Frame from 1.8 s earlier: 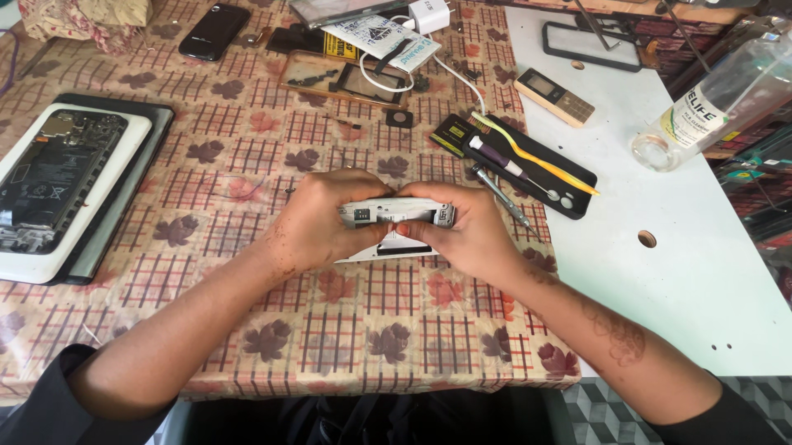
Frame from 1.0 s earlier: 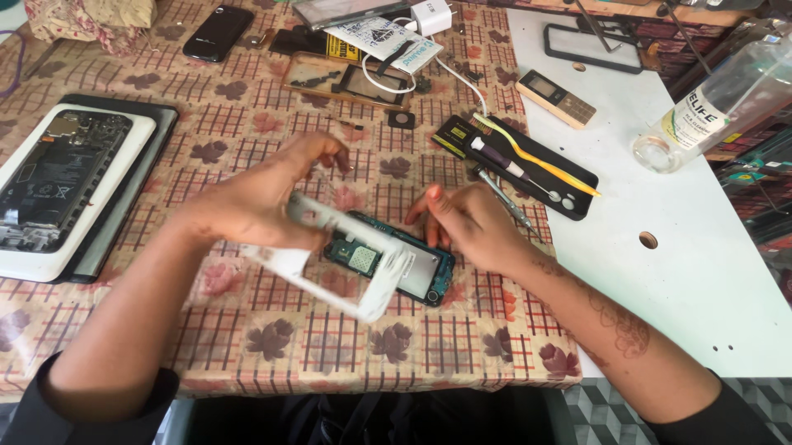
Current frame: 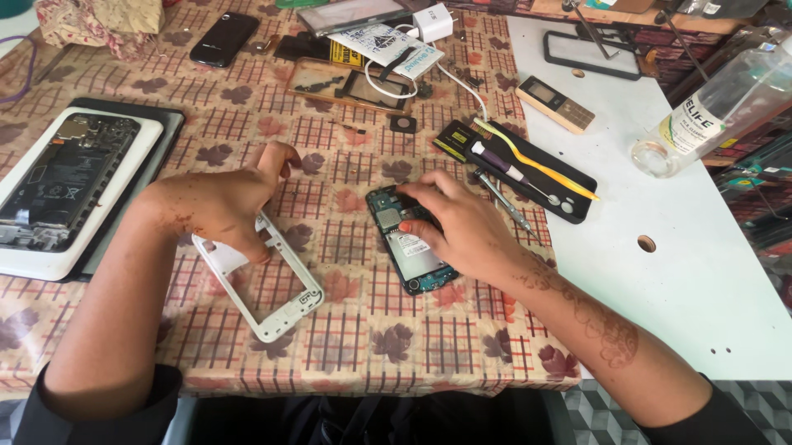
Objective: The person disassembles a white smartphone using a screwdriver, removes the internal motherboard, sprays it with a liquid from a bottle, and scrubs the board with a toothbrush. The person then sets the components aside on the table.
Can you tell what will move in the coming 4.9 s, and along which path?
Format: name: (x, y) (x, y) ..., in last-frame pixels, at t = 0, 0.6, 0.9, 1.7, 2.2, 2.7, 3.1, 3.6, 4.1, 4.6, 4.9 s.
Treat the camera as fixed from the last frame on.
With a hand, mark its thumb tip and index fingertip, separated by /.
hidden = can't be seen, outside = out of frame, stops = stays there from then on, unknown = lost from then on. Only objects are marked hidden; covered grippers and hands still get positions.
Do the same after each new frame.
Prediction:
black phone chassis: (411, 239) (409, 241) (411, 240) (349, 153) (382, 169) (385, 178) (384, 179) (388, 189) (395, 196) (389, 154) (389, 154)
teal motherboard with metal shields: (392, 210) (398, 189) (448, 137) (392, 263) (405, 271) (405, 271) (405, 271) (405, 271) (405, 271) (405, 271) (410, 282)
L-shaped teal circuit board: (433, 279) (431, 280) (433, 281) (387, 176) (390, 206) (390, 216) (390, 218) (392, 229) (400, 247) (448, 202) (448, 202)
left hand: (256, 259)/(278, 163) (330, 252)/(334, 172) (374, 281)/(400, 240) (366, 219)/(379, 193) (351, 217)/(377, 200) (361, 235)/(373, 205) (353, 231)/(375, 207) (353, 242)/(378, 221) (360, 252)/(390, 216) (371, 243)/(376, 206) (362, 290)/(382, 261)
right hand: (403, 229)/(403, 194) (406, 200)/(420, 185) (468, 150)/(453, 159) (396, 269)/(402, 249) (409, 219)/(418, 163) (397, 230)/(408, 156) (398, 230)/(412, 167) (404, 247)/(414, 176) (413, 204)/(426, 172) (466, 160)/(471, 127) (597, 93)/(680, 32)

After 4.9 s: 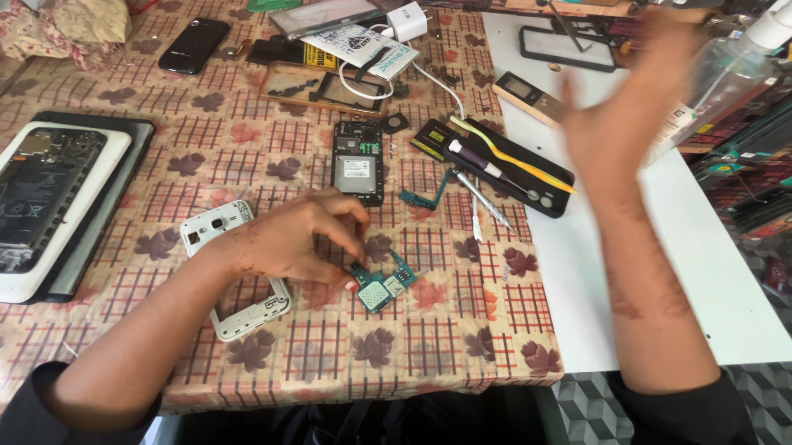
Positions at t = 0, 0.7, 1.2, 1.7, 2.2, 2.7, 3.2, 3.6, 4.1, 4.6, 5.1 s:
teal motherboard with metal shields: (382, 284) (375, 248) (357, 247) stops
clear spray bottle: (703, 94) (665, 78) (414, 199) (356, 214) (343, 194) (348, 192) (343, 194) (354, 189) (349, 192) (352, 189) (353, 171)
left hand: (345, 293)/(364, 264) (359, 242)/(358, 229) (331, 188)/(347, 126) (313, 221)/(342, 159) (308, 195)/(300, 138) (293, 189)/(298, 131) (284, 190)/(281, 132) (305, 182)/(294, 122) (302, 184)/(296, 102) (299, 186)/(292, 130) (340, 171)/(358, 88)
right hand: (569, 91)/(643, 29) (692, 54)/(754, 12) (424, 228)/(442, 88) (384, 275)/(382, 180) (363, 250)/(390, 155) (365, 245)/(395, 157) (360, 248)/(388, 158) (366, 244)/(399, 155) (364, 253)/(396, 153) (362, 243)/(399, 152) (367, 221)/(403, 139)

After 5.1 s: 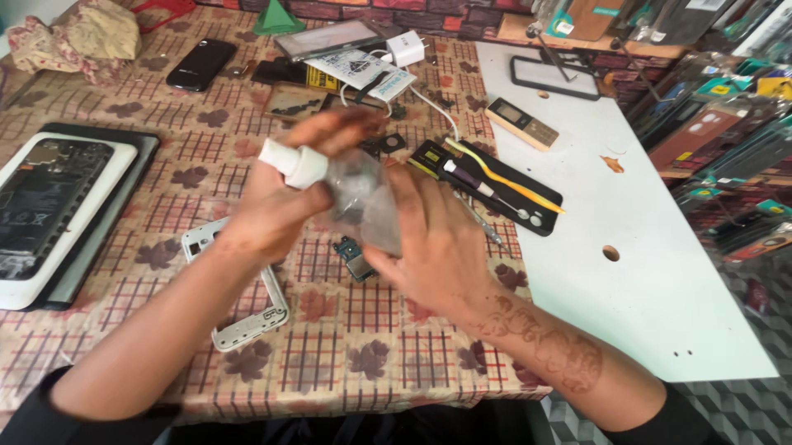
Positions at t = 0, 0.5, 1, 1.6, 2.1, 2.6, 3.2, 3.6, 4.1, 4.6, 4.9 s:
teal motherboard with metal shields: (355, 260) (355, 260) (355, 260) (355, 260) (368, 270) (383, 234) (345, 115) (342, 120) (366, 138) (378, 124) (374, 120)
clear spray bottle: (353, 195) (394, 201) (399, 204) (442, 183) (459, 193) (457, 191) (539, 133) (569, 150) (498, 198) (445, 229) (448, 232)
left hand: (339, 192)/(357, 115) (432, 161)/(433, 148) (416, 192)/(450, 82) (447, 213)/(420, 89) (343, 283)/(357, 269) (373, 242)/(386, 228) (348, 116)/(348, 102) (346, 119)/(349, 102) (377, 137)/(376, 110) (398, 126)/(401, 88) (393, 118)/(394, 77)
right hand: (363, 238)/(398, 161) (383, 250)/(399, 170) (422, 247)/(399, 154) (430, 219)/(497, 71) (445, 184)/(516, 90) (443, 177)/(520, 92) (614, 83)/(589, 86) (611, 69)/(603, 60) (509, 158)/(547, 47) (433, 213)/(447, 102) (423, 205)/(439, 107)

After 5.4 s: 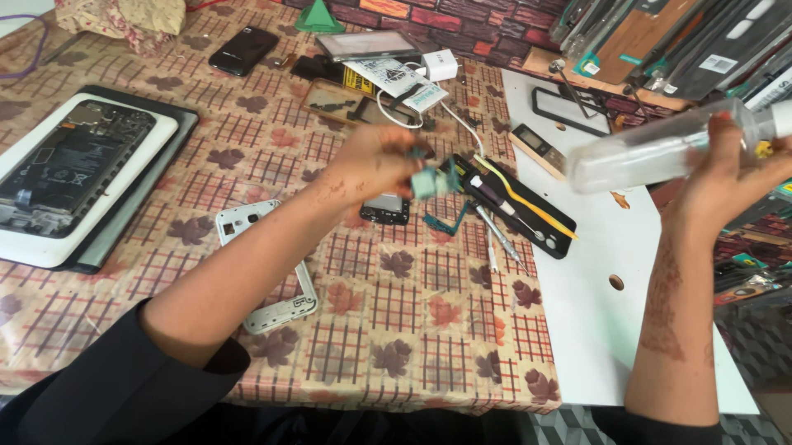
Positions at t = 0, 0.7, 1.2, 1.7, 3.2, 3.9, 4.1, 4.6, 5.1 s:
teal motherboard with metal shields: (433, 178) (406, 261) stops
clear spray bottle: (674, 148) (658, 157) (668, 169) stops
yellow toothbrush: (522, 199) (522, 199) (515, 180) (537, 155) (481, 248) (492, 241) (490, 241) (496, 241) (492, 249)
left hand: (424, 165)/(429, 156) (382, 260)/(395, 239) (393, 281)/(413, 254) (390, 296)/(397, 253) (379, 288)/(386, 252) (384, 287)/(390, 252) stops
right hand: (708, 120)/(790, 109) (616, 146)/(687, 110) (523, 191)/(530, 172) (539, 179)/(546, 163) (483, 252)/(475, 243) (480, 243)/(472, 232) (472, 245)/(463, 234) (471, 246)/(459, 234) (470, 251)/(458, 240)

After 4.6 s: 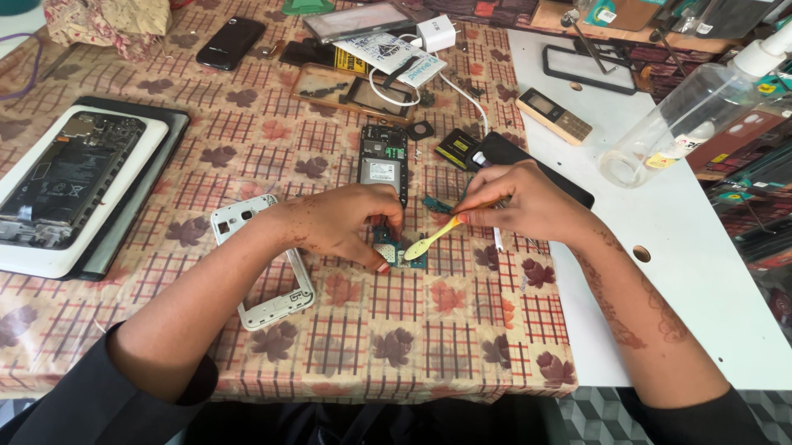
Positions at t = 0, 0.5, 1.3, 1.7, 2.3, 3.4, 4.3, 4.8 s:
yellow toothbrush: (455, 221) (455, 229) (459, 229) (458, 229) (460, 229) (464, 232) (460, 216) (478, 224)
right hand: (470, 223)/(456, 213) (468, 229)/(455, 219) (470, 231)/(460, 221) (470, 229)/(461, 219) (471, 230)/(460, 222) (475, 235)/(464, 227) (472, 222)/(465, 210) (492, 225)/(483, 215)

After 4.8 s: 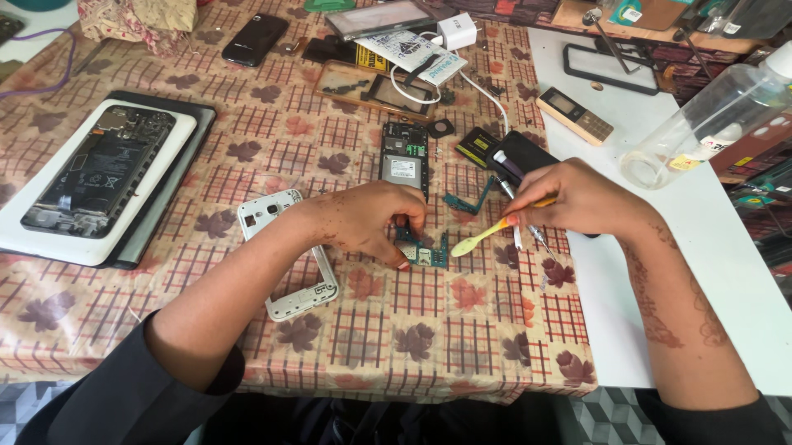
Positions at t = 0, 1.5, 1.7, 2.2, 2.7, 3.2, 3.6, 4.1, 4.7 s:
yellow toothbrush: (502, 224) (483, 221) (479, 223) (468, 232) (471, 246) (473, 222) (473, 236) (464, 238) (469, 232)
right hand: (517, 225)/(507, 214) (497, 229)/(485, 212) (495, 235)/(478, 217) (477, 245)/(464, 231) (489, 256)/(467, 242) (485, 235)/(467, 219) (494, 244)/(464, 229) (483, 246)/(460, 233) (482, 245)/(466, 228)

